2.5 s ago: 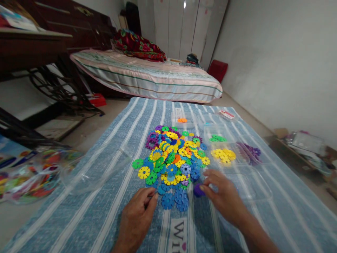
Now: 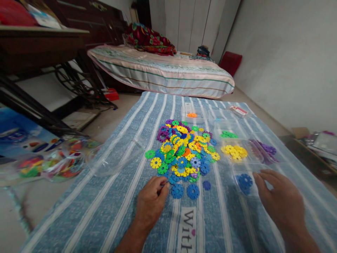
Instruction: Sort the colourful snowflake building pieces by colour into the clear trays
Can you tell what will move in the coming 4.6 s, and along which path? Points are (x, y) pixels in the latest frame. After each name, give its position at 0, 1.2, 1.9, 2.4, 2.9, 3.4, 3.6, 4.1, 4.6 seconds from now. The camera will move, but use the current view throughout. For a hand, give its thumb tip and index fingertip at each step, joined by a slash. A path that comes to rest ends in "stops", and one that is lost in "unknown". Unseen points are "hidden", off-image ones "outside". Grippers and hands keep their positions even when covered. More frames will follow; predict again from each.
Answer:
blue snowflake piece: (193, 191) (251, 177) (254, 181) (254, 181) (254, 181) (254, 181) hidden hidden hidden
blue snowflake piece: (177, 191) (177, 191) (179, 194) (245, 178) hidden hidden hidden hidden hidden
blue snowflake piece: (205, 168) (205, 168) (205, 168) (205, 168) (202, 166) (201, 167) (222, 167) hidden hidden
right hand: (253, 176)/(252, 177) (242, 179)/(248, 172) (177, 199)/(179, 187) (238, 183)/(246, 175) (197, 169)/(201, 162) (197, 168)/(200, 162) (219, 171)/(223, 163) (212, 177)/(213, 168) (183, 166)/(181, 164)

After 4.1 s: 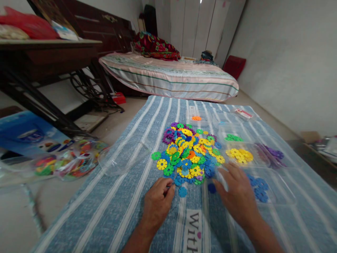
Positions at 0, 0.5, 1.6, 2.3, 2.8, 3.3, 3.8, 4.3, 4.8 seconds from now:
yellow snowflake piece: (162, 164) (162, 164) (162, 164) (162, 164) (162, 164) (162, 164) (175, 166) (220, 161) hidden
left hand: (173, 186)/(174, 186) (173, 186)/(174, 186) (173, 184)/(173, 184) (172, 185)/(174, 186) (169, 184)/(171, 181) (161, 167)/(159, 163) (173, 167)/(173, 170) (180, 176)/(183, 172) (163, 167)/(160, 156)
right hand: (217, 179)/(218, 171) (189, 167)/(186, 165) (204, 170)/(207, 170) (232, 167)/(231, 173) (220, 194)/(218, 192) (203, 197)/(201, 192) (200, 186)/(196, 177) (224, 166)/(221, 166) (206, 178)/(203, 179)

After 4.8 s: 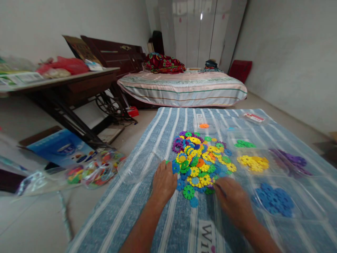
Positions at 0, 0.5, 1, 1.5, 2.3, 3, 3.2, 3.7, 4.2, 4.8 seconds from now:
green snowflake piece: (189, 192) (187, 191) (201, 188) (229, 164) hidden hidden hidden hidden hidden hidden
green snowflake piece: hidden hidden hidden hidden (182, 176) (237, 143) (241, 141) hidden hidden hidden
left hand: (174, 174)/(171, 163) (174, 174)/(174, 165) (174, 169)/(173, 164) (179, 172)/(176, 166) (178, 172)/(177, 171) (181, 176)/(180, 170) (183, 180)/(183, 171) (182, 178)/(183, 172) (182, 181)/(184, 177) (185, 182)/(185, 175)
right hand: (217, 186)/(214, 187) (186, 196)/(188, 186) (200, 189)/(197, 192) (233, 158)/(233, 162) (183, 183)/(182, 177) (232, 140)/(231, 141) (234, 139)/(236, 137) (183, 176)/(182, 172) (190, 168)/(189, 172) (198, 168)/(197, 166)

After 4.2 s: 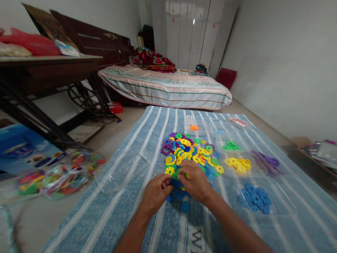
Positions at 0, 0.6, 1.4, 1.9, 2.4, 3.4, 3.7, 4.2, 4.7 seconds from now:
yellow snowflake piece: hidden (190, 173) (193, 184) hidden hidden hidden hidden hidden hidden
blue snowflake piece: hidden hidden hidden (171, 195) (170, 194) (172, 192) (179, 190) (246, 190) hidden
left hand: (172, 187)/(174, 182) (175, 187)/(174, 180) (171, 186)/(173, 182) (171, 201)/(173, 192) (170, 201)/(171, 196) (172, 189)/(173, 189) (175, 191)/(176, 190) (179, 195)/(179, 195) (185, 195)/(183, 185)
right hand: (181, 173)/(179, 176) (189, 172)/(188, 170) (187, 183)/(186, 187) (228, 181)/(229, 178) (180, 186)/(181, 182) (214, 192)/(212, 190) (181, 195)/(178, 192) (235, 184)/(236, 185) (209, 191)/(208, 188)

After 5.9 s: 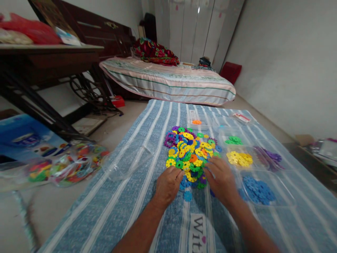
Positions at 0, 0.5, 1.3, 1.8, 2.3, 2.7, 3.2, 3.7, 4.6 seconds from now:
yellow snowflake piece: (192, 176) (189, 176) (223, 161) hidden hidden hidden hidden hidden hidden
left hand: (183, 172)/(182, 179) (181, 172)/(182, 179) (181, 173)/(182, 176) (180, 175)/(182, 176) (178, 176)/(182, 172) (177, 175)/(181, 168) (180, 177)/(183, 170) (182, 177)/(183, 171) (181, 176)/(184, 176)
right hand: (208, 167)/(206, 165) (190, 170)/(189, 172) (224, 161)/(222, 160) (195, 174)/(191, 175) (195, 177)/(192, 177) (188, 177)/(186, 176) (188, 172)/(184, 173) (189, 170)/(189, 174) (205, 171)/(204, 175)

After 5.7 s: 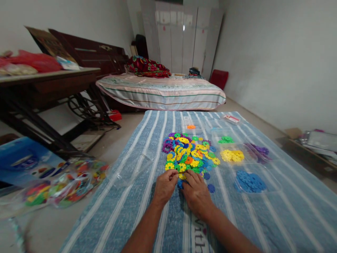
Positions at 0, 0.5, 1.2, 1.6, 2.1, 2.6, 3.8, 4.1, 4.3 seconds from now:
empty clear plastic tray: (131, 169) (131, 169) (131, 169) (131, 169) (131, 169) (130, 168) (140, 168) stops
left hand: (177, 175)/(179, 175) (178, 176)/(180, 177) (179, 178)/(181, 178) (179, 178)/(181, 179) (170, 173)/(171, 171) (150, 170)/(145, 163) (173, 176)/(172, 167) stops
right hand: (183, 187)/(182, 186) (206, 178)/(201, 176) (211, 191)/(209, 190) (211, 190)/(209, 189) (209, 186)/(208, 185) (210, 185)/(208, 187) (209, 187)/(208, 186) (206, 183)/(203, 182) (189, 174)/(187, 171)

